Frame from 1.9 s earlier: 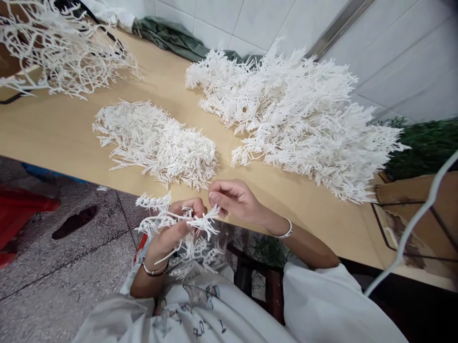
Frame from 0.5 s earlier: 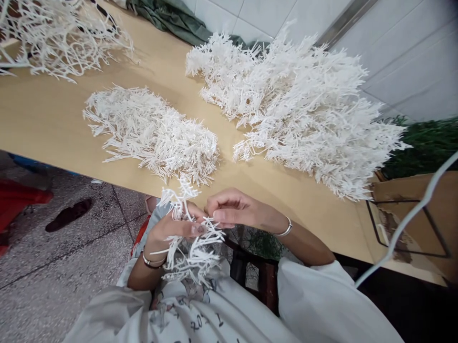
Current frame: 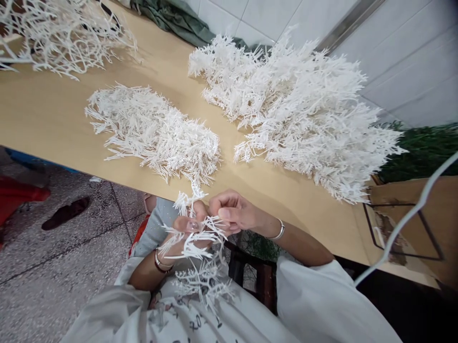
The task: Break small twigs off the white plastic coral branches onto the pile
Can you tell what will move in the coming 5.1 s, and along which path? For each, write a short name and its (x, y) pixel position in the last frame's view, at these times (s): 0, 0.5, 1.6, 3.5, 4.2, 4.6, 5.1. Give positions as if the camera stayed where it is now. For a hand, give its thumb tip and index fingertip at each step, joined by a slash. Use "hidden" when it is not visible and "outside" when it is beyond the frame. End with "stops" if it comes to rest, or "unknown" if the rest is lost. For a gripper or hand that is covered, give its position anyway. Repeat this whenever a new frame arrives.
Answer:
white plastic coral branch: (196, 243) (187, 225) (187, 239) (187, 234) (171, 221) (161, 214) (180, 211)
left hand: (195, 222)/(195, 227) (198, 206)/(203, 213) (192, 217)/(190, 226) (183, 211)/(183, 220) unknown
right hand: (218, 214)/(224, 225) (221, 164)/(232, 177) (228, 194)/(236, 209) (217, 187)/(228, 200) (229, 154)/(221, 149) (234, 147)/(228, 140) (236, 162)/(228, 166)

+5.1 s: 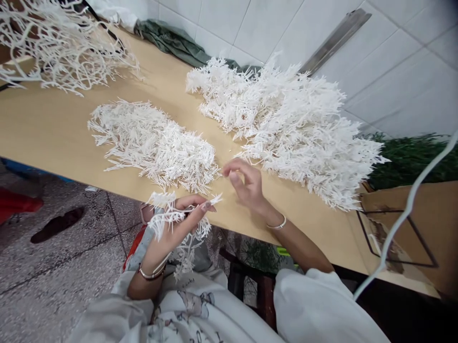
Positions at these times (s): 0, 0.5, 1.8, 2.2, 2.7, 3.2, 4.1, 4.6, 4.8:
white plastic coral branch: (177, 221) (180, 231) (182, 235) (174, 234) (172, 235) (170, 223) (174, 220) (172, 221) (176, 219)
right hand: (231, 173)/(224, 176) (213, 217)/(231, 224) (210, 158)/(205, 147) (209, 195)/(205, 200) (195, 235)/(207, 239) (200, 221)/(216, 224) (202, 207)/(207, 213) (200, 205)/(196, 205) (202, 207)/(207, 209)

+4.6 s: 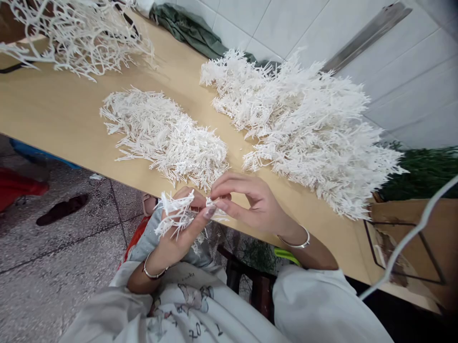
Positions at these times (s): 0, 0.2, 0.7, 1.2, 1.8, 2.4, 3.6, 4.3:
white plastic coral branch: (185, 217) (188, 215) (191, 212) (189, 228) (181, 217) (187, 215) (182, 239) (183, 210)
left hand: (201, 212)/(202, 207) (204, 212)/(204, 208) (207, 210)/(203, 216) (198, 220)/(192, 227) (184, 206)/(178, 218) (199, 207)/(197, 213) (182, 222)/(181, 228) (186, 201)/(185, 212)
right hand: (216, 203)/(211, 203) (218, 205)/(222, 207) (215, 210)/(232, 219) (214, 216)/(229, 229) (222, 169)/(229, 181) (211, 203)/(212, 202) (247, 175)/(260, 190) (216, 171)/(223, 174)

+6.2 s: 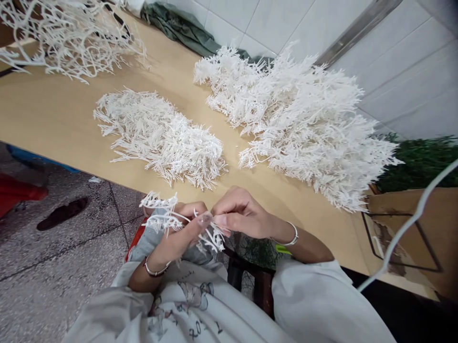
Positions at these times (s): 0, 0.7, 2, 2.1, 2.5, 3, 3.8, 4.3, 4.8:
white plastic coral branch: (182, 221) (193, 234) (181, 210) (181, 210) (180, 211) (177, 214) (186, 217) (180, 212) (169, 217)
left hand: (201, 217)/(197, 237) (198, 220)/(196, 237) (188, 200)/(189, 215) (192, 198)/(194, 212) (188, 196)/(186, 222) (194, 207)/(186, 225) (190, 201)/(197, 225) (185, 196)/(195, 210) (200, 204)/(195, 218)
right hand: (213, 221)/(232, 236) (216, 226)/(236, 239) (209, 165)/(229, 174) (209, 168)/(222, 173) (203, 220)/(207, 226) (201, 217)/(214, 228) (211, 161)/(227, 172) (212, 212)/(217, 228) (206, 204)/(220, 219)

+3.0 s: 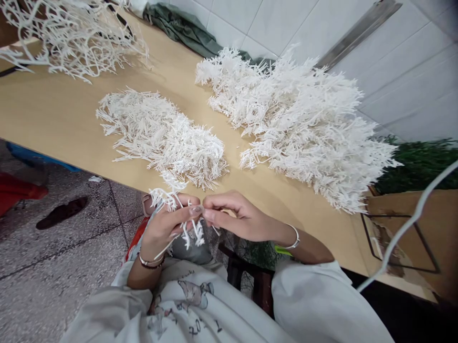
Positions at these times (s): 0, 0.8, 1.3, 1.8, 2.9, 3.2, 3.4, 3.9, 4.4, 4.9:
white plastic coral branch: (180, 213) (189, 216) (183, 211) (172, 216) (183, 218) (188, 218) (183, 220) (177, 216) (177, 215) (186, 227)
small white plastic twig cluster: hidden hidden hidden hidden (206, 215) (207, 216) (230, 213) hidden hidden hidden
left hand: (196, 206)/(188, 224) (193, 200)/(200, 224) (188, 195)/(197, 210) (203, 203)/(197, 217) (198, 202)/(186, 224) (196, 202)/(185, 223) (193, 207)/(183, 227) (199, 203)/(191, 227) (196, 194)/(187, 219) (197, 205)/(179, 223)
right hand: (205, 216)/(217, 227) (213, 161)/(229, 172) (215, 211)/(219, 227) (209, 203)/(222, 219) (210, 204)/(227, 220) (216, 204)/(232, 221) (227, 204)/(241, 223) (212, 167)/(226, 181) (209, 179)/(214, 172) (205, 211)/(215, 221)

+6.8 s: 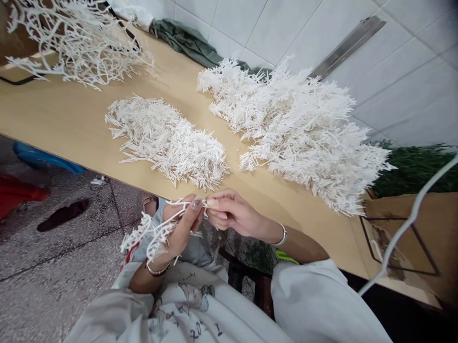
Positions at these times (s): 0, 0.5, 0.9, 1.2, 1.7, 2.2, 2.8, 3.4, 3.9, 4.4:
white plastic coral branch: (163, 229) (161, 224) (177, 217) (181, 231) (167, 290) (184, 287) (203, 226) (211, 219) (210, 230) (213, 210)
left hand: (197, 201)/(195, 225) (179, 199)/(174, 227) (165, 179)/(184, 212) (134, 177)/(182, 184) (172, 218)/(205, 252) (224, 292)/(222, 294) (204, 211)/(205, 212) (202, 200)/(203, 204) (205, 206)/(204, 222) (216, 205)/(209, 207)
right hand: (207, 204)/(225, 219) (214, 206)/(231, 216) (212, 165)/(223, 177) (214, 161)/(222, 158) (236, 210)/(208, 214) (204, 254)/(201, 247) (217, 221)/(214, 210) (216, 199)/(211, 202) (216, 200)/(224, 213) (217, 191)/(224, 204)

